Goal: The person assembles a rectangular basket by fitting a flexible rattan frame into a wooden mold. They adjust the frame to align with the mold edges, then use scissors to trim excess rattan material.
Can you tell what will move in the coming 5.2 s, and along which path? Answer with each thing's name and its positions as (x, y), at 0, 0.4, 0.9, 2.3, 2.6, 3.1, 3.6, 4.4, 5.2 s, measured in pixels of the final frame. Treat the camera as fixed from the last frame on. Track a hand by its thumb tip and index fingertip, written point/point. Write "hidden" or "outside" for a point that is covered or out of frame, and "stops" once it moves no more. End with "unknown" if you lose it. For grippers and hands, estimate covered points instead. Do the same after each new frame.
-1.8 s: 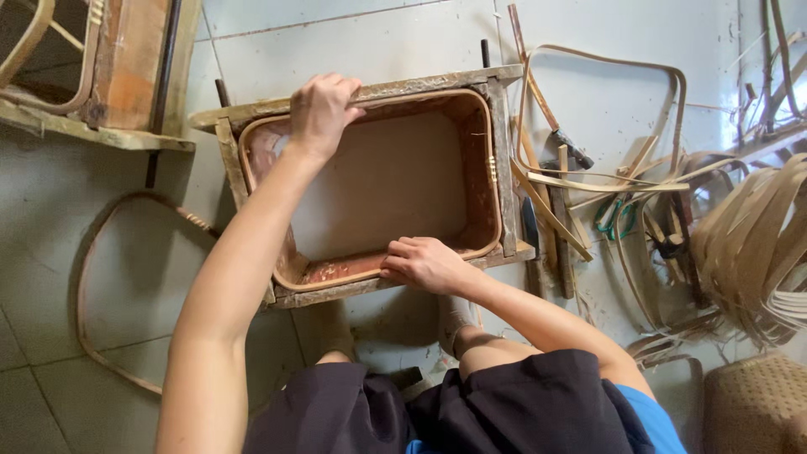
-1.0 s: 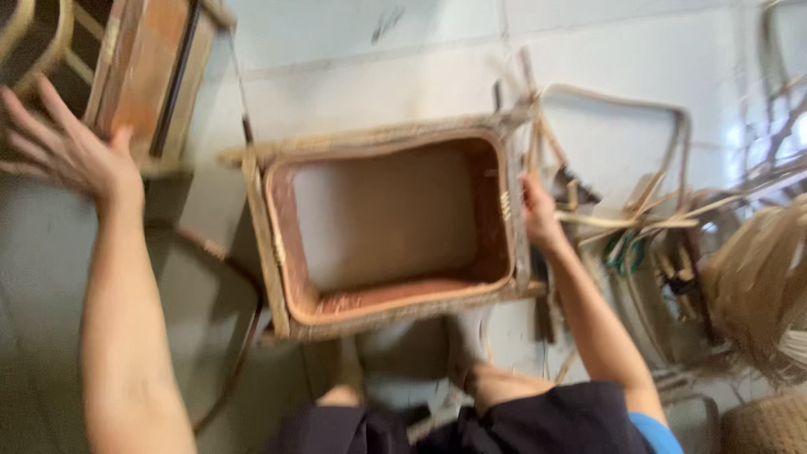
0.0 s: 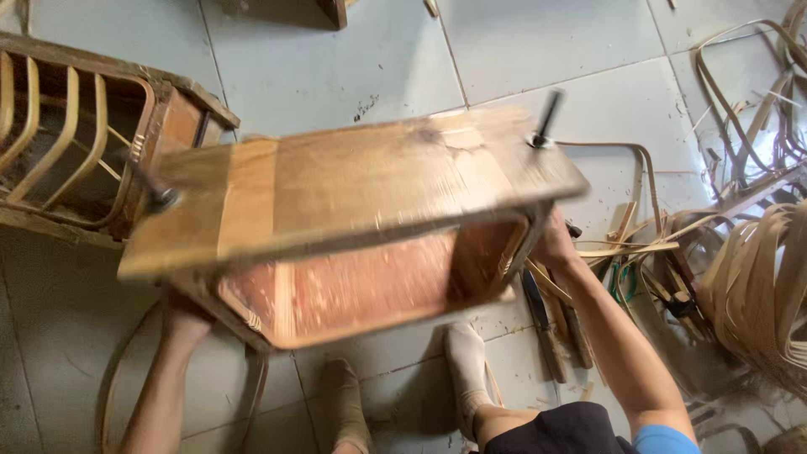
rectangular wooden mold: (359, 227) (379, 258) (388, 258) (381, 256) stops
rattan rim frame: (372, 280) (384, 274) (380, 260) stops
flexible rattan hoop frame: (183, 385) (183, 385) (183, 385) (398, 246) (387, 248) (393, 239) (384, 228) (379, 234) (381, 235)
left hand: (223, 280)/(220, 275) (254, 299)/(251, 287) (259, 320)/(252, 300) (327, 346)/(322, 328) (340, 361)/(325, 346) (349, 349)/(331, 338) (356, 353)/(335, 339) (351, 355)/(329, 341) (352, 360)/(327, 343)
right hand: (515, 236)/(518, 227) (509, 249)/(511, 225) (521, 254)/(510, 227) (456, 326)/(432, 314) (446, 321)/(429, 313) (418, 367)/(391, 352) outside outside (470, 252)/(477, 219)

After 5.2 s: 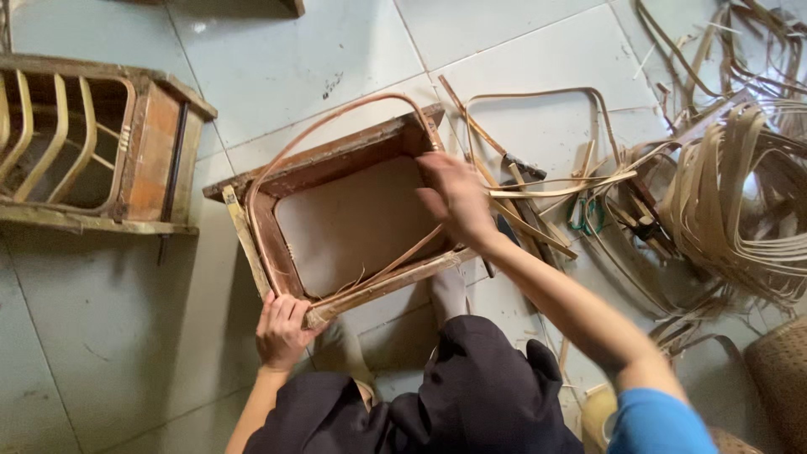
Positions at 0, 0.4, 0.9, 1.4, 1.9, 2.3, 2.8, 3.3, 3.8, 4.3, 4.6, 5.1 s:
left hand: (333, 318)/(307, 306) (332, 316)/(309, 305) (329, 317)/(303, 308) (328, 317)/(302, 311) (329, 318)/(302, 314) (330, 318)/(303, 317) (332, 320)/(304, 317) (332, 322)/(305, 315) (333, 322)/(308, 319) (332, 323)/(309, 317) (336, 324)/(309, 320) (339, 330)/(312, 326)
right hand: (420, 190)/(422, 158) (444, 218)/(450, 177) (455, 244)/(448, 199) (447, 249)/(441, 214) (439, 215)/(440, 170) (454, 240)/(445, 196) (460, 245)/(445, 224) (469, 262)/(450, 245) (459, 267)/(441, 239) (393, 201)/(377, 180) (437, 176)/(441, 147) (471, 257)/(438, 228)

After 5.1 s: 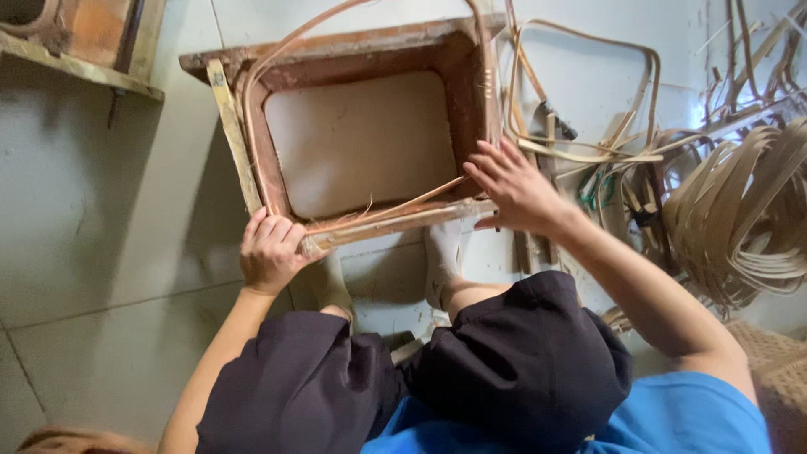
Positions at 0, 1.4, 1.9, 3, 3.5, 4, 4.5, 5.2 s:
flexible rattan hoop frame: (366, 111) (366, 111) (366, 119) (359, 127) (364, 137) (366, 118) (354, 110) (357, 125)
left hand: (330, 246)/(300, 234) (327, 240)/(302, 228) (331, 242)/(300, 231) (326, 251)/(296, 238) (324, 250)/(295, 240) (325, 244)/(295, 227) (357, 28)/outside (382, 76)/(381, 72)
right hand: (494, 203)/(470, 162) (496, 70)/(490, 54) (490, 175)/(486, 170) (479, 218)/(485, 198) (458, 243)/(455, 209) (369, 18)/(360, 6) (369, 31)/(364, 4) (475, 72)/(465, 28)

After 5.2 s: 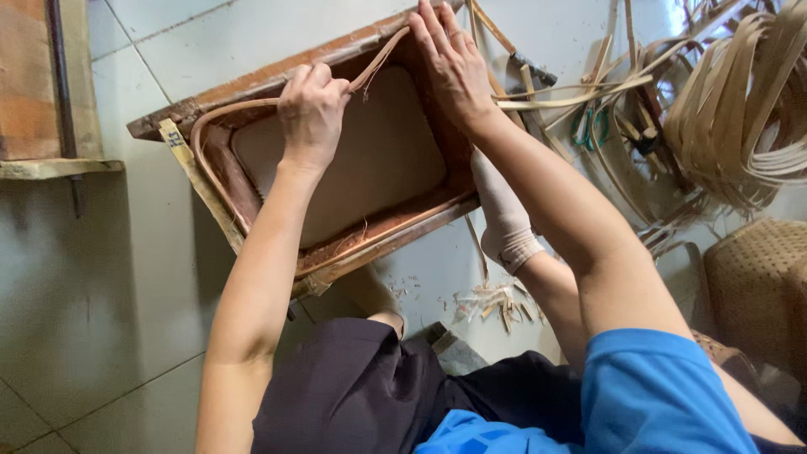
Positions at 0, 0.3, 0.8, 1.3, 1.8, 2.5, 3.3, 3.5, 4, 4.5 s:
flexible rattan hoop frame: (334, 151) (335, 162) (332, 156) (331, 156) (324, 161) (331, 167) (339, 162) (340, 160) (329, 174) (327, 178)
left hand: (345, 95)/(343, 91) (348, 91)/(343, 91) (343, 86)/(338, 85) (336, 87)/(328, 84) (338, 92)/(326, 92) (182, 183)/(167, 186) (190, 176)/(177, 190) (193, 173)/(177, 186) (318, 298)/(285, 290) (321, 305)/(288, 295)
right hand: (439, 55)/(416, 12) (436, 65)/(417, 19) (503, 194)/(491, 172) (456, 105)/(447, 51) (453, 95)/(444, 50) (297, 100)/(281, 88) (309, 115)/(295, 106) (314, 114)/(299, 106) (302, 116)/(275, 54) (325, 96)/(278, 64)

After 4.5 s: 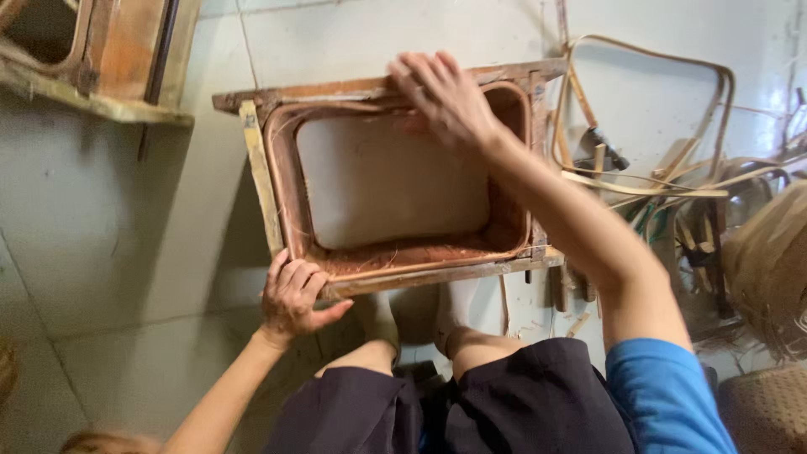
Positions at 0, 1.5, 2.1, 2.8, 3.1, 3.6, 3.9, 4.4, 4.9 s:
flexible rattan hoop frame: (398, 184) (400, 191) (401, 191) (398, 192) (399, 192) (399, 198) (399, 194) (382, 172) (382, 161)
short curved bamboo strip: (587, 215) (587, 215) (587, 215) (587, 215) (587, 215) (587, 215) (587, 215) (560, 199) (546, 200)
left hand: (348, 299)/(323, 278) (445, 112)/(408, 79) (448, 105)/(410, 74) (449, 110)/(412, 75) (450, 119)/(414, 80) (450, 119)/(412, 89) (447, 120)/(417, 86) (440, 85)/(446, 81) (444, 106)/(442, 103)
right hand: (424, 107)/(396, 66) (392, 280)/(406, 268) (391, 280)/(405, 267) (392, 281)/(396, 268) (392, 279)/(391, 266) (392, 286)/(393, 272) (391, 285)/(398, 274) (603, 244)/(600, 237) (609, 241)/(614, 234)

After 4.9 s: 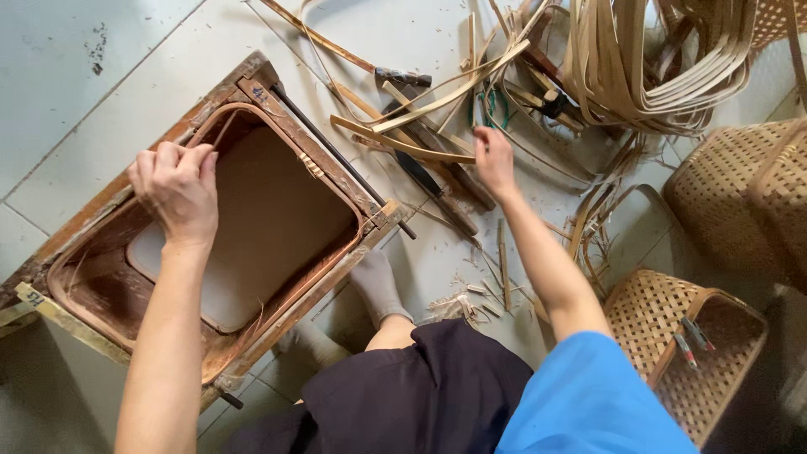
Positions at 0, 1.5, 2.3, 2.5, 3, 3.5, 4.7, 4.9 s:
flexible rattan hoop frame: (208, 242) (213, 257) (217, 258) (214, 252) stops
green-handled scissors: (489, 103) (273, 126) (222, 176) (258, 201) (209, 175) (207, 178) (147, 335) (158, 318)
short curved bamboo strip: (403, 146) (401, 179) (401, 179) (401, 179) (401, 179) (401, 179) hidden hidden
left hand: (214, 160)/(210, 159) (211, 175)/(208, 174) (218, 215)/(215, 210) (262, 233)/(259, 230) (159, 218)/(149, 215) (165, 205)/(177, 206) (360, 231)/(357, 218) (341, 265)/(350, 254)
right hand: (480, 138)/(480, 129) (272, 120)/(247, 89) (221, 186)/(249, 157) (260, 207)/(271, 176) (217, 187)/(247, 151) (211, 189)/(249, 147) (175, 304)/(173, 292) (180, 319)/(159, 306)

